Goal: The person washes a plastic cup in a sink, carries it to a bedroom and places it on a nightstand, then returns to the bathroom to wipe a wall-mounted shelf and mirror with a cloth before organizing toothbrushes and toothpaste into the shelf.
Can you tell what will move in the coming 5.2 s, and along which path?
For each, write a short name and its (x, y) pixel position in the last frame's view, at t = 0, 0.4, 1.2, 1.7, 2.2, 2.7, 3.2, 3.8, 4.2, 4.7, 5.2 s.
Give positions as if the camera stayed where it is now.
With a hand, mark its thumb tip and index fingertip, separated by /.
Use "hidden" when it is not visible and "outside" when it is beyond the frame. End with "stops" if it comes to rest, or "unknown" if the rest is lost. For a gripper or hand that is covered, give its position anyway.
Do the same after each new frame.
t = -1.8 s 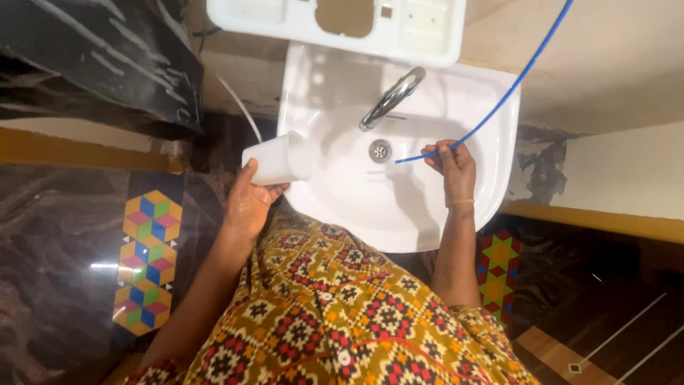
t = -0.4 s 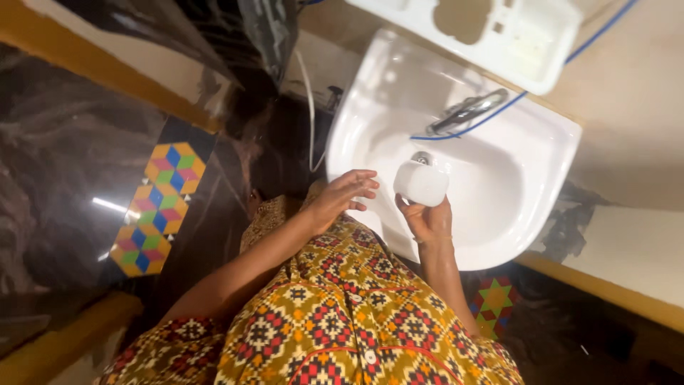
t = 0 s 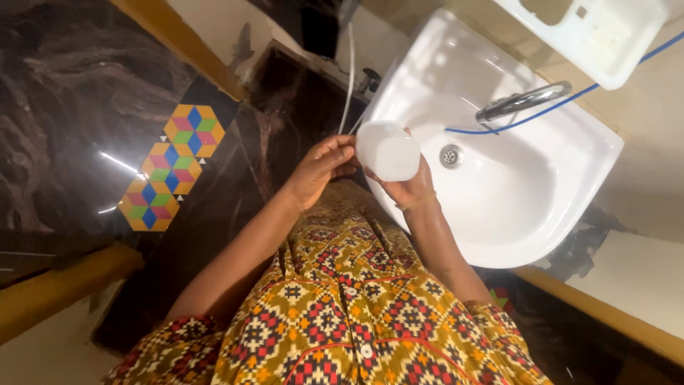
white plastic cup: (388, 151) (251, 185) outside outside outside outside outside outside outside outside outside
left hand: (348, 149)/(358, 143) (222, 205)/(227, 178) outside/(222, 377) outside outside outside outside outside outside outside outside
right hand: (408, 132)/(383, 130) (300, 185)/(294, 172) outside outside outside outside outside outside outside outside outside

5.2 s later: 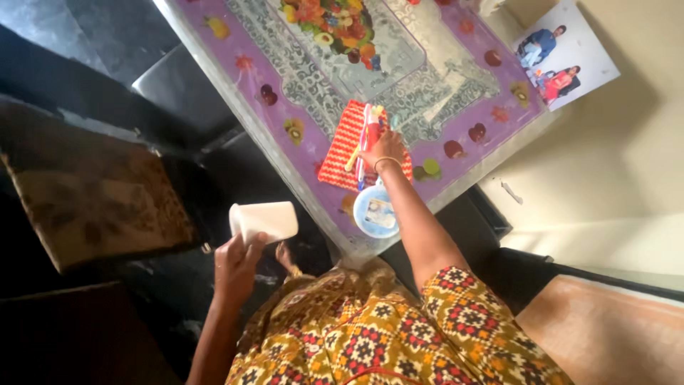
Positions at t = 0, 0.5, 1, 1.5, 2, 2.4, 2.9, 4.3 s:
white plastic cup: (264, 221) (291, 141) (299, 120) (286, 116) (267, 110) (284, 106) (395, 217) hidden
red and white zigzag cloth: (356, 152) (356, 152) (356, 152) (356, 152) (356, 152) (376, 137) outside (485, 322)
bunch of toothbrushes and toothpaste: (370, 137) (370, 136) (384, 150) (386, 130) (332, 101) stops
left hand: (261, 235)/(260, 235) (285, 152)/(285, 155) (293, 126)/(294, 130) (278, 123)/(278, 128) (257, 114)/(263, 119) (272, 108)/(279, 111) (379, 220)/(388, 212) (384, 196)/(383, 165)
right hand: (356, 153)/(386, 125) (364, 146)/(392, 121) (380, 154)/(390, 140) (385, 128)/(384, 128) (345, 107)/(360, 101) (399, 130)/(400, 130) outside/(575, 372) (462, 339)/(529, 327)

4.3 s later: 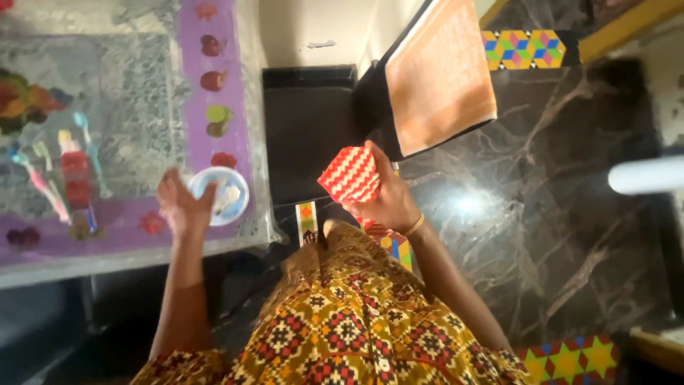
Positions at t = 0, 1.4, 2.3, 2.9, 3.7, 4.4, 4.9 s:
white plastic cup: hidden (677, 148) outside outside outside outside outside
red and white zigzag cloth: (351, 176) (605, 183) outside outside outside outside outside
round blue lidded container: (219, 196) (534, 135) outside outside outside outside outside
left hand: (215, 183)/(177, 167) (514, 126)/(515, 123) outside outside outside outside outside
right hand: (351, 206)/(374, 143) outside/(665, 115) outside outside outside outside outside

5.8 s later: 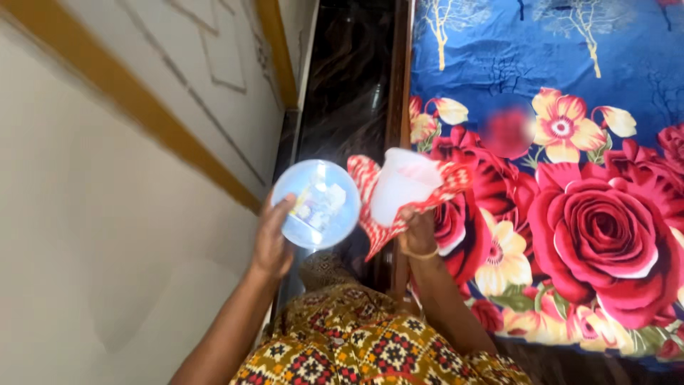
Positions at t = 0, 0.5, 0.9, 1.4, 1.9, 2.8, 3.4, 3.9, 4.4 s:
white plastic cup: (402, 185) (387, 39) outside outside outside outside outside outside outside
red and white zigzag cloth: (390, 219) (395, 60) outside outside outside outside outside outside outside
round blue lidded container: (315, 204) (328, 11) outside outside outside outside outside hidden hidden
left hand: (290, 197)/(301, 180) outside outside outside outside outside outside outside outside
right hand: (410, 208)/(409, 185) (397, 57)/(394, 55) outside outside outside outside outside outside outside

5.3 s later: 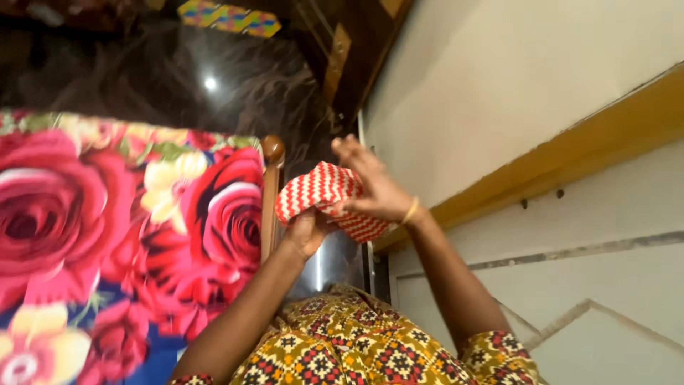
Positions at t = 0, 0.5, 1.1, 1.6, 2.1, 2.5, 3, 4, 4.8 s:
red and white zigzag cloth: (324, 197) (394, 40) outside outside outside outside outside outside outside
left hand: (317, 195)/(332, 196) (375, 35)/(390, 38) outside outside outside outside outside outside outside

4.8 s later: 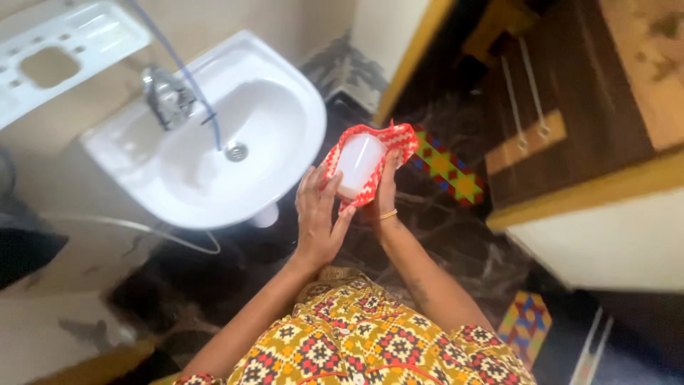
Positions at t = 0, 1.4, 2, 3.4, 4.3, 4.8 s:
white plastic cup: (358, 165) (251, 73) (226, 95) (211, 121) (212, 110) (216, 73)
red and white zigzag cloth: (379, 155) (273, 48) (283, 47) (230, 72) (217, 104) (245, 114)
left hand: (350, 207)/(336, 172) (241, 88)/(244, 81) (225, 110)/(233, 105) (226, 147)/(182, 108) (184, 99)/(193, 104) (228, 130)/(216, 118)
right hand: (395, 155)/(357, 148) (288, 37)/(266, 34) (299, 30)/(277, 31) (238, 78)/(231, 74) (237, 140)/(207, 130) (224, 54)/(210, 66)

